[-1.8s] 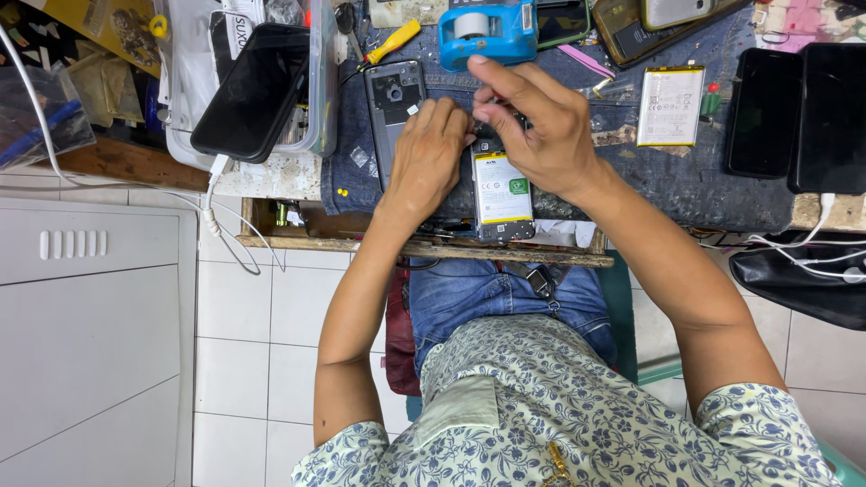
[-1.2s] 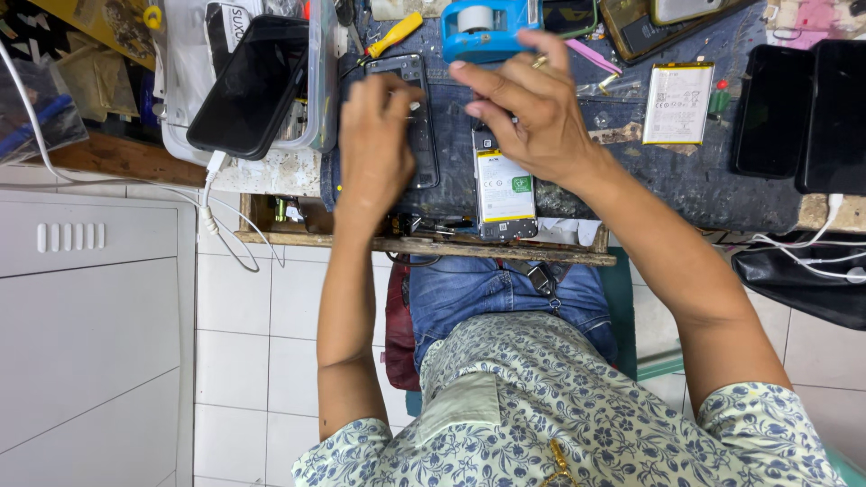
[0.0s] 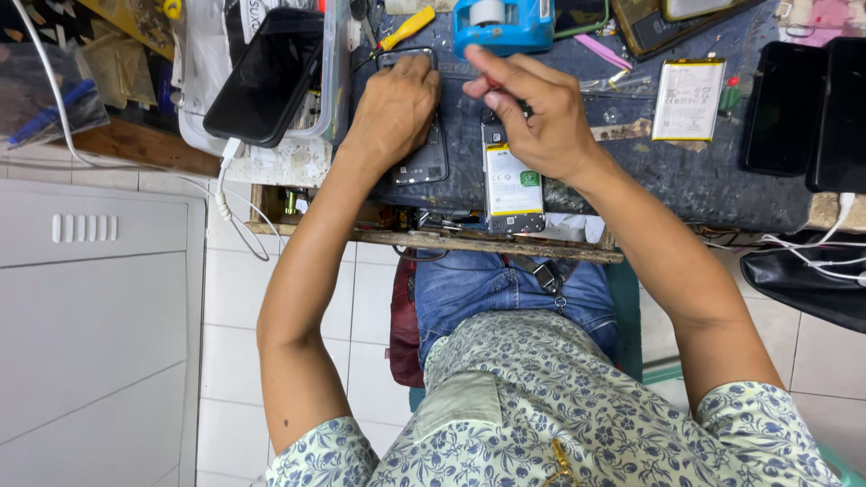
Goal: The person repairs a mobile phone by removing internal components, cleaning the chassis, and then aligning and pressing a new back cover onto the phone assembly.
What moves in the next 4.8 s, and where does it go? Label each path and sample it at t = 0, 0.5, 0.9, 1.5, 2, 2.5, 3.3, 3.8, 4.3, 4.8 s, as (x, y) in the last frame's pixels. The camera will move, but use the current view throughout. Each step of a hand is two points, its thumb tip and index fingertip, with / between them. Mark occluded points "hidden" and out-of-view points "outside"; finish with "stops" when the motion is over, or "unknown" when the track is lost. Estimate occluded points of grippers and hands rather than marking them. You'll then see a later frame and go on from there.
red-capped precision screwdriver: (491, 97) (523, 97) (608, 114) (591, 121) (578, 125) (527, 126) (525, 119) (522, 123) (522, 128) (555, 107)
left hand: (426, 99)/(428, 89) (421, 99)/(428, 93) (424, 110)/(423, 108) (513, 151)/(505, 132) (515, 151)/(505, 127) (502, 141)/(512, 113) (418, 127)/(418, 122) (426, 128)/(424, 126) (424, 112)/(421, 109) (481, 124)/(478, 114)
right hand: (493, 94)/(471, 49) (525, 88)/(523, 40) (609, 106)/(616, 65) (605, 117)/(645, 58) (581, 123)/(606, 77) (538, 118)/(534, 82) (517, 123)/(513, 82) (519, 122)/(514, 81) (524, 123)/(513, 92) (566, 94)/(588, 42)

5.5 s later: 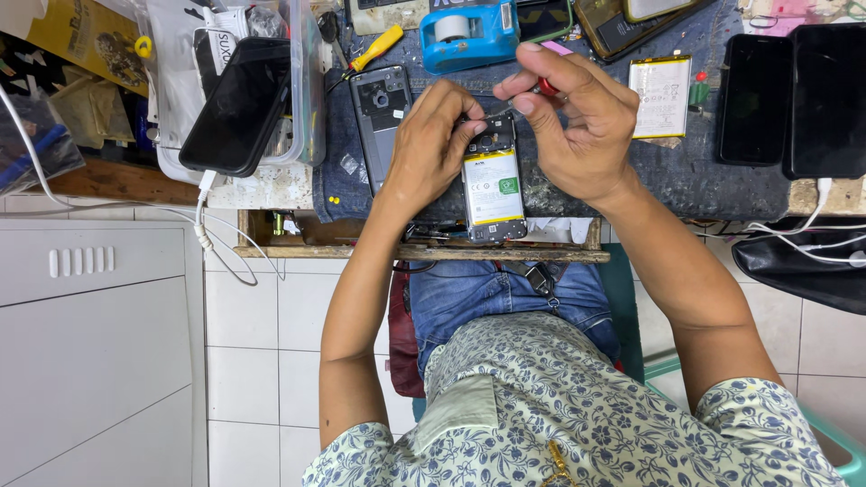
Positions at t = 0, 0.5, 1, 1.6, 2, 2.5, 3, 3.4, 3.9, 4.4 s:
red-capped precision screwdriver: (517, 103) (487, 97) (478, 95) (482, 94) (482, 100) (511, 84) (516, 90) (519, 91) (510, 96) (509, 89)
left hand: (483, 122)/(471, 114) (460, 126)/(475, 110) (433, 126)/(455, 98) (398, 158)/(400, 157) (402, 155)/(404, 148) (459, 120)/(455, 114) (492, 111)/(480, 105) (495, 111)/(486, 103) (478, 124)/(494, 104) (434, 123)/(458, 85)
right hand: (515, 93)/(522, 46) (493, 85)/(479, 53) (481, 92)/(461, 51) (481, 93)/(459, 58) (486, 101)/(461, 69) (518, 73)/(521, 26) (525, 77)/(527, 29) (522, 81)/(520, 39) (514, 82)/(504, 43) (504, 88)/(494, 47)

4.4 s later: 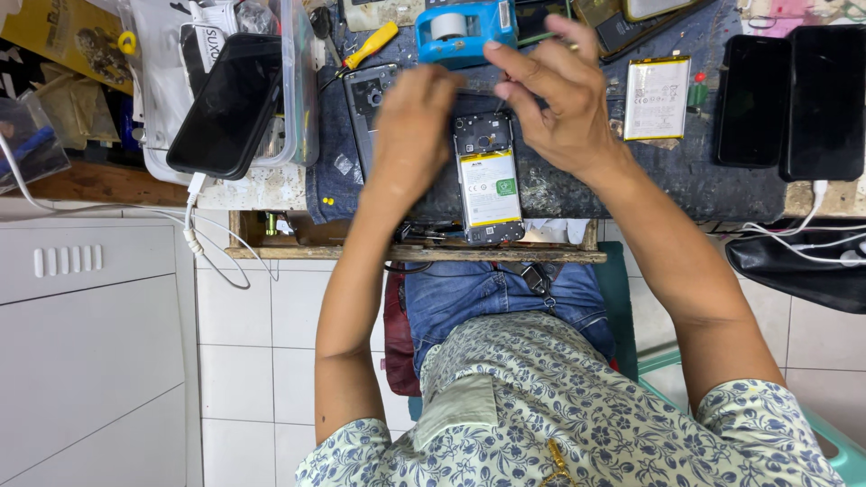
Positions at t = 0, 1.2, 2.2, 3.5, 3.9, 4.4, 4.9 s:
red-capped precision screwdriver: (505, 89) (507, 89) (515, 89) (479, 121) (464, 139) (459, 142) (464, 134)
left hand: (430, 123)/(453, 85) (400, 141)/(399, 142) (487, 128)/(474, 120) (463, 144)/(456, 136) (437, 163)/(455, 145) (375, 129)/(382, 107) (401, 136)/(405, 130)
right hand: (500, 88)/(489, 46) (505, 83)/(493, 41) (525, 79)/(541, 21) (481, 111)/(470, 74) (468, 126)/(447, 100) (457, 147)/(440, 116) (460, 141)/(440, 103)

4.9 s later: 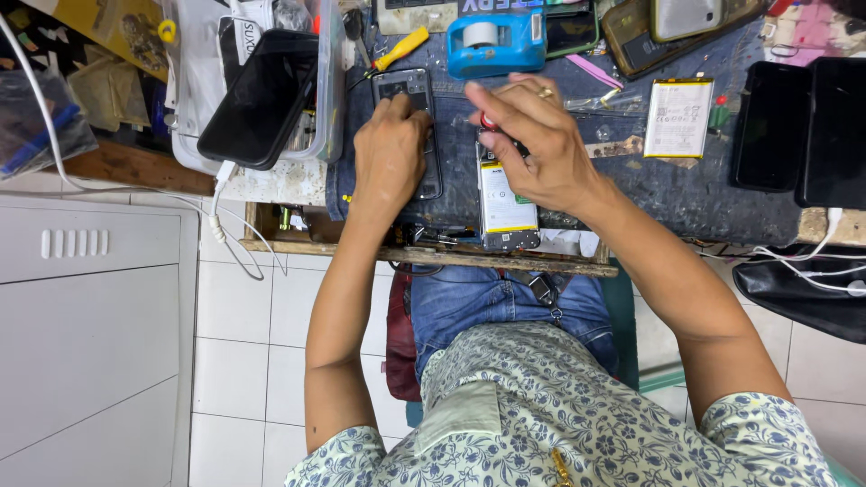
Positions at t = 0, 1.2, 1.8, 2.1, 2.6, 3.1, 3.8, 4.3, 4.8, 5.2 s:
red-capped precision screwdriver: (487, 130) (581, 106) (581, 101) (561, 97) (535, 96) (535, 95) (496, 95) (486, 102) stops
left hand: (421, 129)/(426, 124) (429, 120)/(428, 118) (425, 112)/(415, 108) (480, 124)/(478, 118) (496, 121)/(485, 113) (490, 119)/(480, 111) (454, 139)/(477, 118) (452, 140)/(478, 118) (467, 136)/(479, 120) (480, 123)/(474, 118)
right hand: (482, 138)/(468, 97) (579, 100)/(574, 58) (580, 93)/(584, 48) (564, 88)/(590, 34) (536, 89)/(556, 34) (539, 89)/(558, 33) (497, 89)/(485, 56) (486, 97)/(472, 69) (497, 87)/(486, 58) (503, 90)/(494, 61)

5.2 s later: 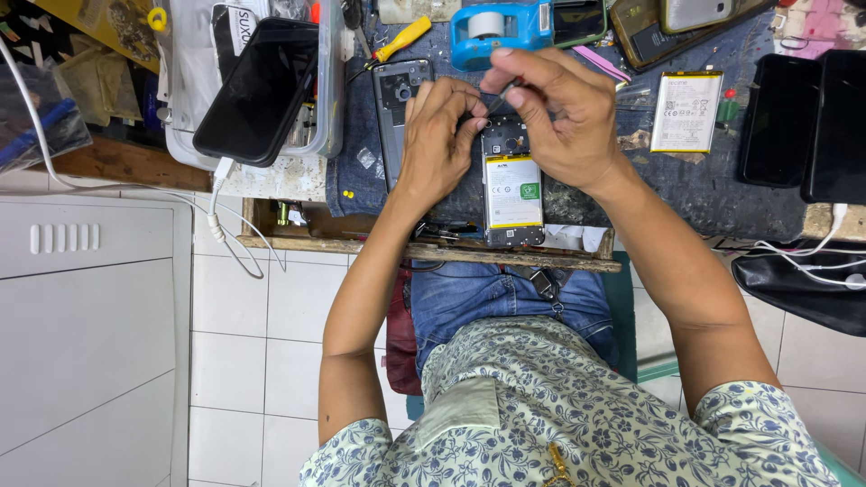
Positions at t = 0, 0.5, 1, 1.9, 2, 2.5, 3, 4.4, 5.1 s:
red-capped precision screwdriver: (498, 100) (487, 104) (484, 103) (483, 104) (486, 102) (481, 101) (603, 136) (572, 155) (568, 153)
opened phone with exposed battery: (513, 181) (513, 181) (513, 181) (513, 182) (515, 179) (513, 178) (515, 209) stops
left hand: (484, 119)/(478, 114) (461, 132)/(480, 115) (454, 136)/(478, 109) (513, 238)/(493, 192) (514, 237)/(493, 191) (511, 234)/(491, 192) (510, 262)/(476, 212) stops
right hand: (510, 86)/(502, 57) (496, 93)/(477, 71) (487, 98)/(474, 66) (486, 105)/(467, 63) (481, 101)/(466, 63) (476, 104)/(455, 74) (610, 133)/(628, 77) (539, 155)/(546, 145) (437, 147)/(430, 119)

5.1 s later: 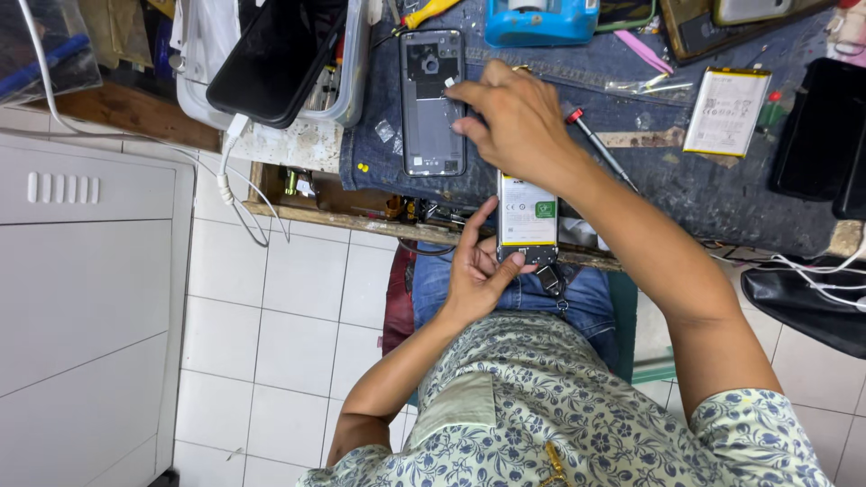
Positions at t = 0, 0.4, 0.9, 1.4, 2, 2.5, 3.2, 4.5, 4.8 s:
opened phone with exposed battery: (528, 200) (525, 201) (526, 198) (526, 204) (523, 198) (368, 210) (404, 177) (401, 164) (403, 169)
dark grey phone back cover: (433, 103) (433, 103) (433, 103) (433, 103) (433, 103) (433, 103) (460, 158) (465, 138) (470, 140)
small phone part with white tab: (449, 82) (446, 89) (450, 91) (452, 100) (500, 79) stops
left hand: (520, 254)/(491, 197) (518, 254)/(489, 197) (517, 255)/(490, 198) (516, 259)/(488, 201) (521, 267)/(497, 210) (375, 217)/(394, 189) (448, 194)/(435, 165) (446, 190)/(441, 178) (450, 191)/(442, 175)
right hand: (458, 128)/(454, 97) (453, 104)/(451, 82) (471, 94)/(472, 83) (461, 96)/(458, 91) (541, 207)/(542, 157) (462, 135)/(480, 141) (510, 171)/(507, 164) (523, 179)/(491, 149) (520, 174)/(488, 147)

